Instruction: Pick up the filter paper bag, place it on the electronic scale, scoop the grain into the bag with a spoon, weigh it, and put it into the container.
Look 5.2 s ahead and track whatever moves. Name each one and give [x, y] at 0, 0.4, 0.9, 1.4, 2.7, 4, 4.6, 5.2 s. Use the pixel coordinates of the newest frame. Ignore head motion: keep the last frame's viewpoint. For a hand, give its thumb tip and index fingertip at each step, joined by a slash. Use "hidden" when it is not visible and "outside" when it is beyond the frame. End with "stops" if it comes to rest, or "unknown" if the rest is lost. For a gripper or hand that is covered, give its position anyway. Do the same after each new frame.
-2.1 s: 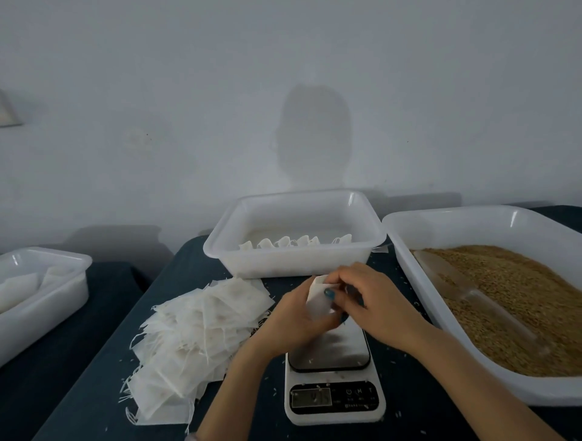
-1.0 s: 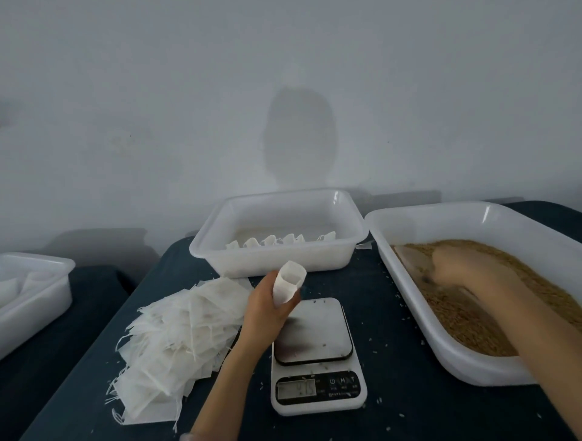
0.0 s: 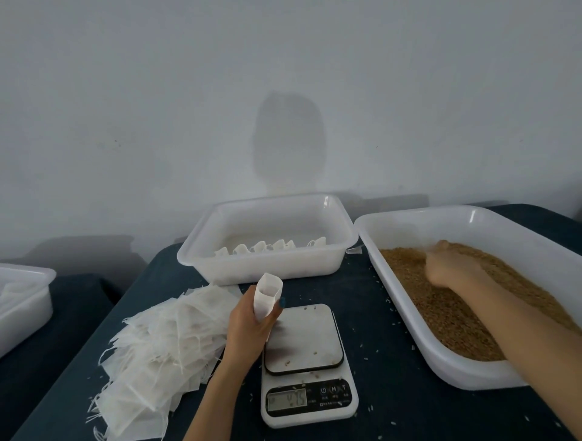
white filter paper bag: [266, 298] [268, 299] [271, 299] [274, 298] [281, 314] [288, 319] stops
clear plastic scoop: [426, 264] [414, 272] [410, 237] [352, 256] [327, 250] [427, 283] stops
left hand: [280, 299]/[274, 293] [282, 302]/[274, 297] [289, 297]/[281, 292] [287, 304]/[281, 293] [303, 309]/[294, 284] [282, 292]/[291, 291] [245, 285]/[261, 287] [265, 295]/[266, 293]
right hand: [439, 268]/[448, 244] [403, 265]/[410, 280] [415, 240]/[422, 259] [366, 254]/[354, 250] [339, 233]/[328, 231] [428, 275]/[443, 285] [347, 304]/[353, 313] [348, 307]/[354, 324]

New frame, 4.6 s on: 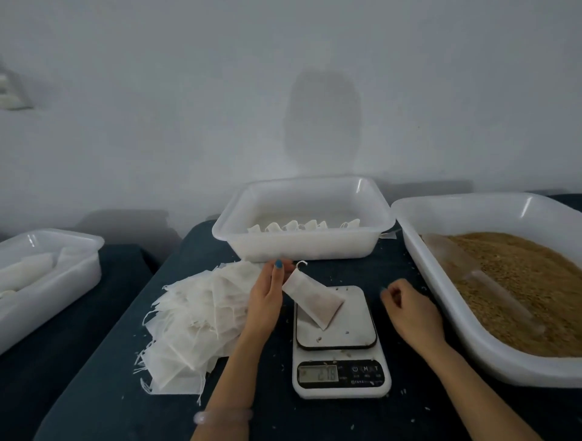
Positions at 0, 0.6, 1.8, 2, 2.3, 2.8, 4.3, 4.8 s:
white filter paper bag: [314, 297] [318, 299] [369, 207] [370, 209] [370, 213] [370, 218] stops
left hand: [279, 261]/[294, 264] [298, 272]/[299, 270] [357, 196]/[372, 198] [373, 216]/[370, 222] [379, 231]/[372, 221] [246, 265]/[236, 262] [336, 280]/[322, 269] [347, 294]/[330, 254]
right hand: [380, 288]/[387, 297] [381, 291]/[386, 308] [382, 289]/[388, 306] [381, 289]/[388, 306] [382, 292]/[391, 308] [380, 291]/[388, 307] [332, 297]/[334, 276] [340, 285]/[342, 276]

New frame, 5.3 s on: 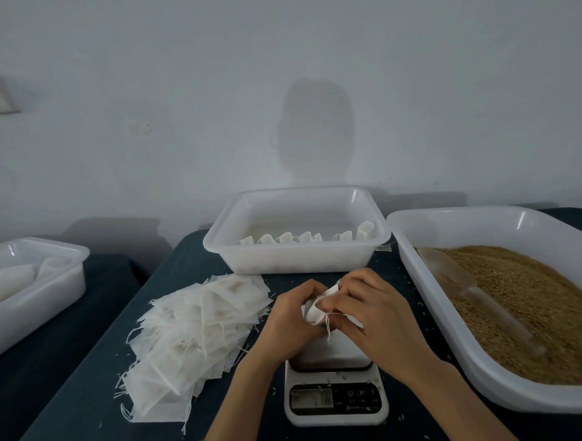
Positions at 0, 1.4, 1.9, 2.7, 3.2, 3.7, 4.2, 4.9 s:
white filter paper bag: [321, 307] [318, 307] [308, 302] [307, 303] [309, 303] [313, 299] [315, 300] [318, 313]
clear plastic scoop: [471, 291] [471, 293] [467, 262] [458, 271] [470, 255] [426, 239] [392, 266] [371, 258]
left hand: [338, 320]/[331, 304] [337, 316]/[320, 306] [332, 309]/[317, 300] [331, 311]/[315, 306] [332, 309]/[319, 307] [326, 309]/[321, 295] [329, 313]/[319, 298] [339, 320]/[327, 304]
right hand: [326, 321]/[323, 306] [470, 288]/[491, 303] [474, 274]/[484, 256] [449, 271]/[466, 287] [481, 260]/[481, 274] [448, 245]/[426, 235] [405, 255]/[385, 256] [386, 240]/[363, 237]

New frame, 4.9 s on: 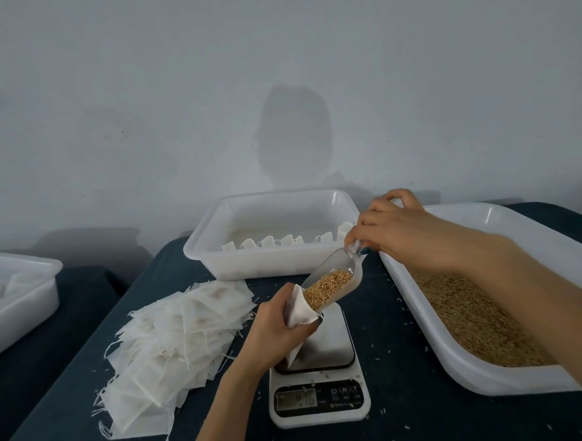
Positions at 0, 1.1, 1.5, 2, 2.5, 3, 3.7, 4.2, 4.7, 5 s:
white filter paper bag: [300, 315] [292, 309] [290, 305] [292, 310] [306, 323] [301, 324] [305, 330] [247, 327] [237, 218] hidden
clear plastic scoop: [348, 257] [364, 269] [411, 237] [450, 290] stops
left hand: [321, 320]/[309, 305] [308, 299]/[307, 295] [296, 289]/[296, 291] [295, 288]/[292, 290] [304, 298]/[303, 289] [260, 281]/[266, 288] [288, 312]/[292, 312] [252, 295]/[253, 295] [215, 209]/[230, 205] [226, 232]/[215, 252]
right hand: [362, 239]/[341, 238] [383, 261]/[362, 262] [425, 243]/[414, 239] [454, 290]/[468, 298] [346, 282]/[342, 272] [367, 297]/[375, 318] stops

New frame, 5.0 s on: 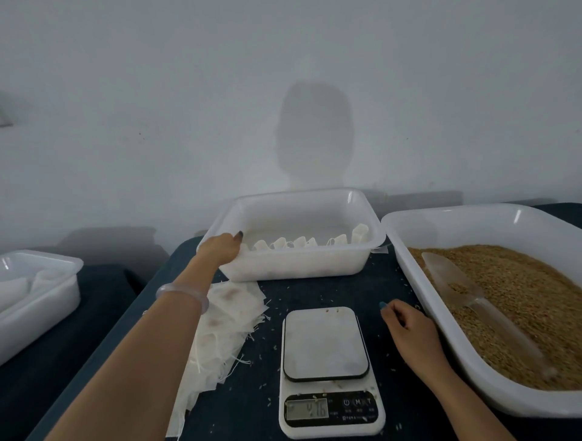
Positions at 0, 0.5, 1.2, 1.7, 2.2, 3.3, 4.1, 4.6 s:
white filter paper bag: hidden hidden [236, 285] [229, 281] [221, 269] [315, 298] [318, 300] [312, 311]
left hand: [239, 233]/[227, 252] [237, 281]/[232, 290] [222, 276]/[226, 278] [217, 276]/[220, 277] [201, 277]/[212, 273] [313, 294]/[304, 286] [304, 285]/[291, 266] [331, 321]/[322, 302]
right hand: [380, 306]/[387, 326] [376, 306]/[384, 326] [377, 307]/[384, 327] [377, 307]/[383, 327] [376, 307]/[383, 327] [335, 299]/[341, 290] [329, 306]/[328, 300] [322, 318]/[310, 306]

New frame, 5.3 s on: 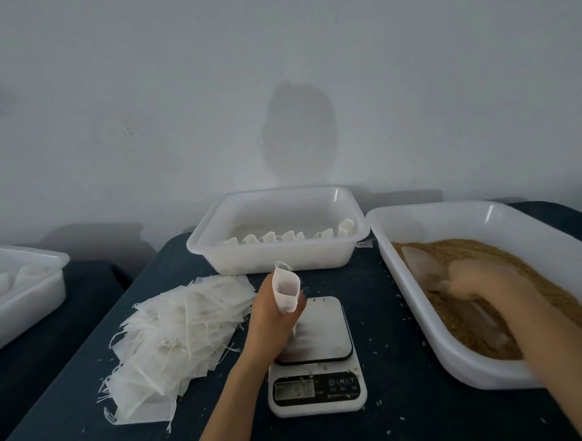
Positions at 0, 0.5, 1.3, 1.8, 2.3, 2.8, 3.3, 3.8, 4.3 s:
white filter paper bag: [286, 292] [283, 293] [285, 293] [295, 290] [294, 296] [305, 305] [303, 306] [294, 301] [306, 291]
clear plastic scoop: [445, 286] [451, 259] [448, 247] [404, 236] [366, 264] [354, 255] [348, 251] [373, 262] [447, 249]
left hand: [303, 294]/[295, 285] [304, 292]/[297, 289] [308, 294]/[302, 292] [308, 297]/[303, 293] [302, 311]/[299, 294] [325, 316]/[313, 295] [319, 316]/[309, 298] [309, 287]/[311, 292] [318, 266]/[332, 279]
right hand: [441, 283]/[455, 286] [471, 269]/[473, 265] [438, 250]/[449, 265] [415, 245]/[405, 237] [384, 262]/[362, 251] [371, 249]/[348, 239] [376, 244]/[346, 233] [394, 264]/[368, 256] [459, 258]/[461, 269]

